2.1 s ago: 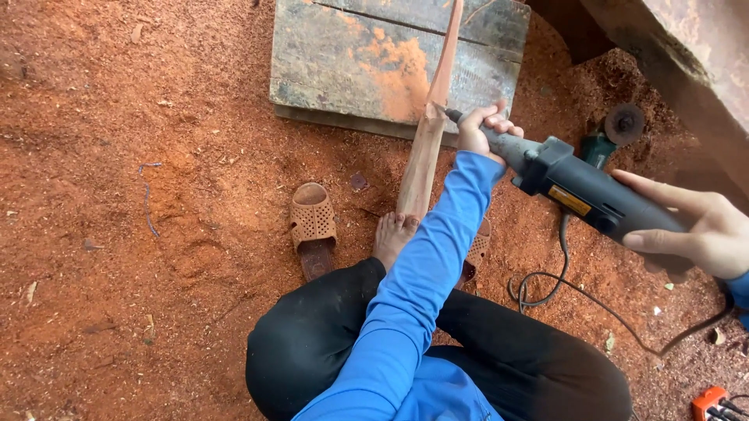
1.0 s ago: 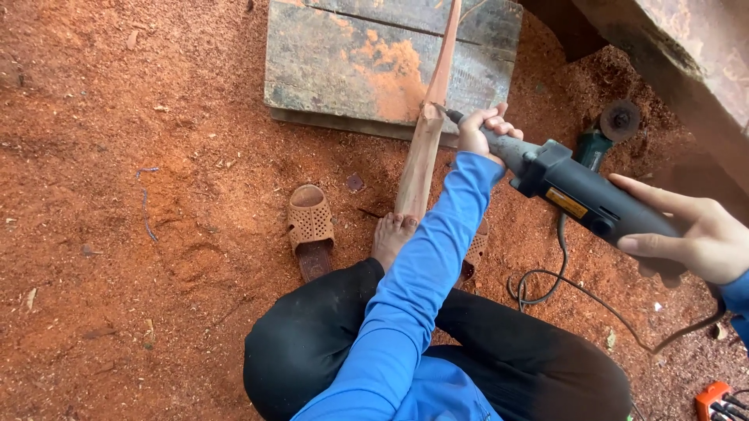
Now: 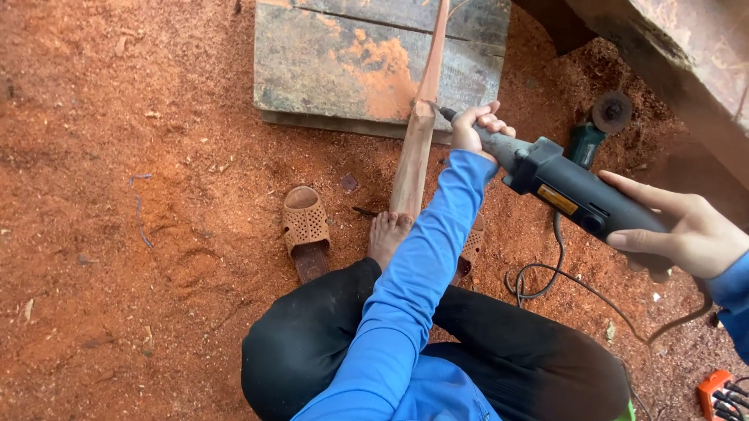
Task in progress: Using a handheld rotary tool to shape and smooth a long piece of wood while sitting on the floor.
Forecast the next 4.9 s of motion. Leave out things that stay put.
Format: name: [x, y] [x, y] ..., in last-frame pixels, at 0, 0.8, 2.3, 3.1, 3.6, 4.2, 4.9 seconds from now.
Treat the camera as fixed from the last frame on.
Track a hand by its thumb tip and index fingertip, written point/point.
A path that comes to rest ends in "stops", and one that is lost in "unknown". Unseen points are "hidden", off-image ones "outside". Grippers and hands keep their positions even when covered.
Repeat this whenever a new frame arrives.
black and grey rotary die grinder: [557, 181] [555, 183] [551, 199] [551, 171] [547, 174] [518, 236] [639, 270]
left hand: [484, 106]/[491, 100] [485, 108]/[490, 102] [490, 119]/[493, 116] [476, 105]/[485, 97] [474, 108]/[483, 99] [538, 152]/[536, 156] outside/[446, 13]
right hand: [617, 246]/[604, 171] [616, 251]/[602, 175] [607, 273]/[602, 196] [617, 218]/[602, 161] [612, 219]/[597, 160] [527, 306]/[513, 282] [604, 340]/[557, 293]

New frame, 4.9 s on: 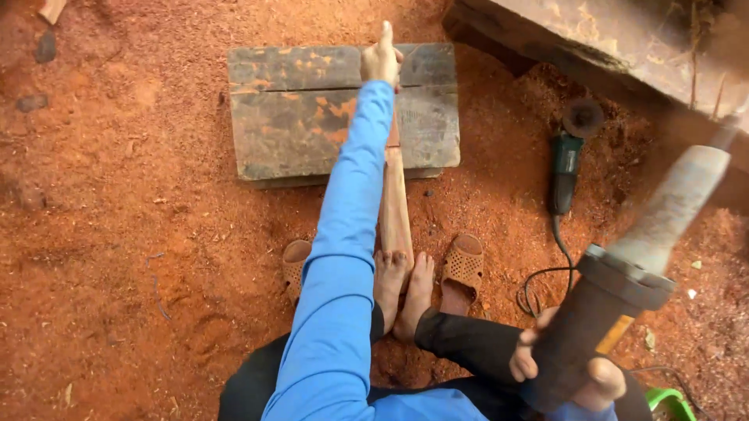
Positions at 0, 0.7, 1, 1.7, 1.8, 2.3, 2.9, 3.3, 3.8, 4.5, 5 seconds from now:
black and grey rotary die grinder: [623, 281] [618, 293] [622, 313] [576, 306] [581, 316] [562, 303] [533, 290] [474, 277] [431, 273] [424, 265] [426, 268]
long thick piece of wood: [394, 208] [394, 208] [394, 208] [394, 208] [386, 227] [395, 234] [382, 221] [398, 209] [416, 191] stops
thin tapered wood offcut: [392, 99] [364, 160] [291, 164] [93, 14] stops
left hand: [383, 24]/[399, 64] [351, 178]/[363, 200] [243, 148]/[247, 150] [350, 205]/[338, 197] [381, 211]/[367, 195] [407, 220]/[385, 208] [392, 196]/[363, 195] [389, 197]/[367, 184] [454, 205]/[442, 205] [432, 203]/[406, 196] [432, 203]/[414, 201]
right hand: [599, 366]/[543, 318] [595, 374]/[545, 330] [602, 394]/[554, 348] [563, 384]/[518, 346] [564, 392]/[520, 350] [546, 381]/[504, 339] [521, 364]/[484, 332] [469, 348]/[447, 326] [414, 358]/[424, 317] [416, 352]/[430, 326] [409, 350]/[424, 324]

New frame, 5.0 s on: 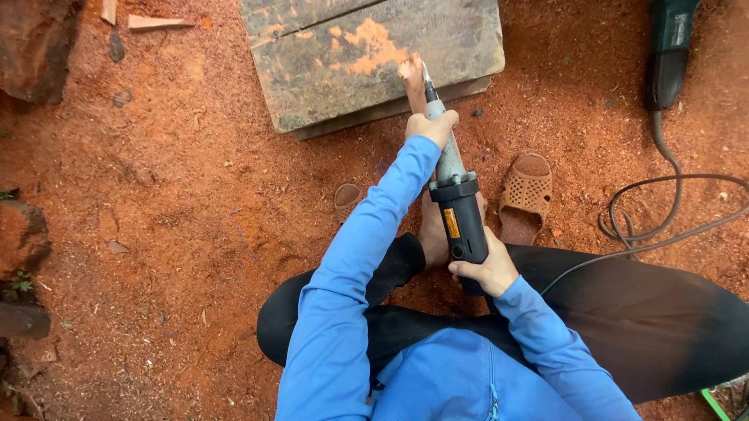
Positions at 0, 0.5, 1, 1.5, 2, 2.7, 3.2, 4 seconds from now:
black and grey rotary die grinder: [454, 192] [450, 197] [438, 205] [463, 190] [462, 183] stops
left hand: [456, 122]/[442, 124] [449, 127]/[437, 131] [436, 126]/[438, 126] [460, 110]/[414, 71] [454, 109]/[450, 119] [453, 103]/[442, 96] [451, 100]/[448, 110] [445, 101]/[447, 109]
right hand: [437, 272]/[455, 247] [438, 271]/[455, 245] [435, 295]/[441, 243] [484, 269]/[469, 247] [484, 265]/[474, 236] [481, 264]/[470, 233] [480, 260]/[472, 227] [478, 263]/[471, 219]

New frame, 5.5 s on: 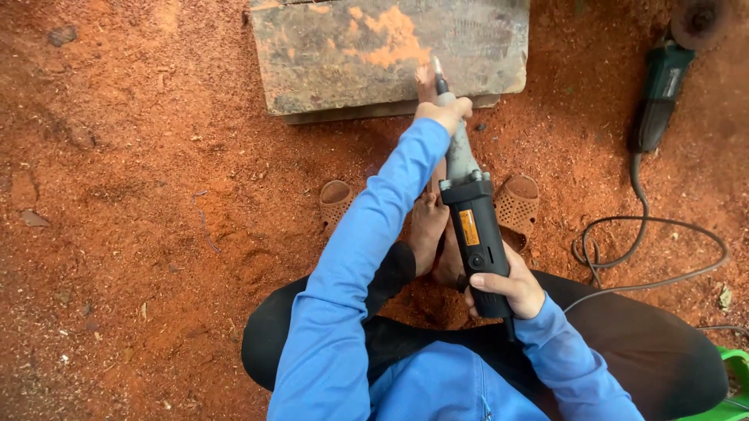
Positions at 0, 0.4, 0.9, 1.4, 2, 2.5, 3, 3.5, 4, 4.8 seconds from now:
black and grey rotary die grinder: [466, 194] [466, 195] [457, 192] [450, 196] [434, 208] stops
left hand: [468, 111]/[454, 115] [462, 115]/[427, 69] [467, 116]/[445, 118] [454, 120]/[432, 121] [451, 144]/[428, 137] [448, 140]/[436, 143] [442, 140]/[431, 139] [442, 140]/[435, 142] [438, 137]/[432, 140] [441, 138]/[424, 139]
right hand: [469, 279]/[472, 259] [477, 283]/[469, 239] [465, 277]/[471, 259] [458, 282]/[464, 260] [413, 271]/[429, 251] [414, 270]/[432, 242] [415, 269]/[432, 233] [423, 268]/[441, 232] [412, 270]/[433, 232] [423, 277]/[433, 235]

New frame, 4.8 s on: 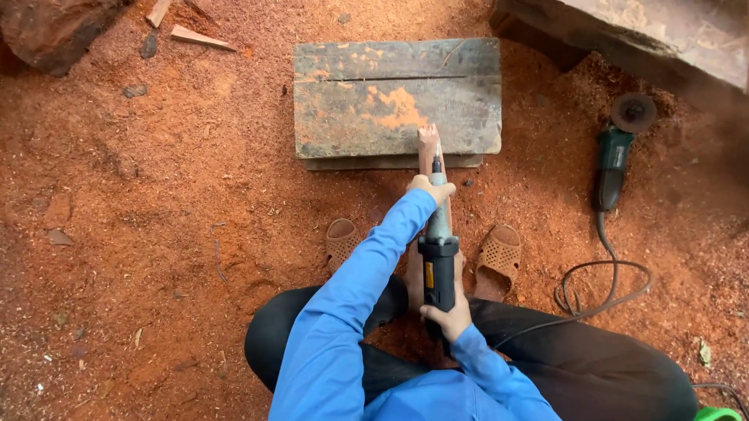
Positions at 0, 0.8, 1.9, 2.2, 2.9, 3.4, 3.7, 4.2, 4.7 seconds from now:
black and grey rotary die grinder: [438, 247] [437, 243] [441, 248] [440, 246] [451, 242] stops
left hand: [449, 188]/[434, 190] [443, 195]/[439, 196] [452, 191]/[439, 190] [447, 191]/[440, 192] [464, 186]/[447, 183] [464, 187]/[451, 186] stops
right hand: [427, 311]/[438, 273] [423, 296]/[445, 260] [422, 305]/[443, 276] [425, 306]/[445, 272] [433, 308]/[452, 287] [434, 307]/[454, 291] [438, 305]/[457, 287] stops

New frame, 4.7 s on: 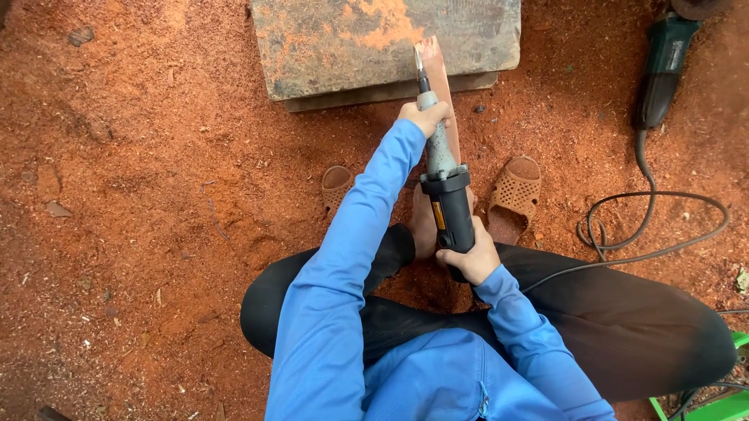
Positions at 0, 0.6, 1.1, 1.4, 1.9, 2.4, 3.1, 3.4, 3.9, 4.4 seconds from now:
black and grey rotary die grinder: [445, 181] [444, 183] [452, 184] [443, 189] [442, 190] [443, 191] [447, 189] [479, 188] [513, 200] [509, 197]
long thick piece of wood: [446, 109] [446, 109] [446, 109] [446, 109] [446, 109] [446, 109] [446, 109] [478, 112] [436, 142] [433, 156]
left hand: [451, 114]/[447, 121] [447, 113]/[446, 120] [463, 116]/[445, 113] [457, 122]/[444, 120] [445, 123]/[432, 126] [450, 125]/[437, 128] [466, 123]/[445, 121] [473, 105]/[474, 112] [453, 127]/[422, 109] [432, 134]/[439, 108]
right hand: [435, 251]/[455, 227] [430, 255]/[449, 231] [437, 255]/[453, 231] [430, 238]/[451, 205] [432, 228]/[453, 196] [431, 230]/[456, 191] [440, 237]/[449, 205] [465, 245]/[453, 228] [495, 261]/[478, 238] [493, 259]/[475, 236]

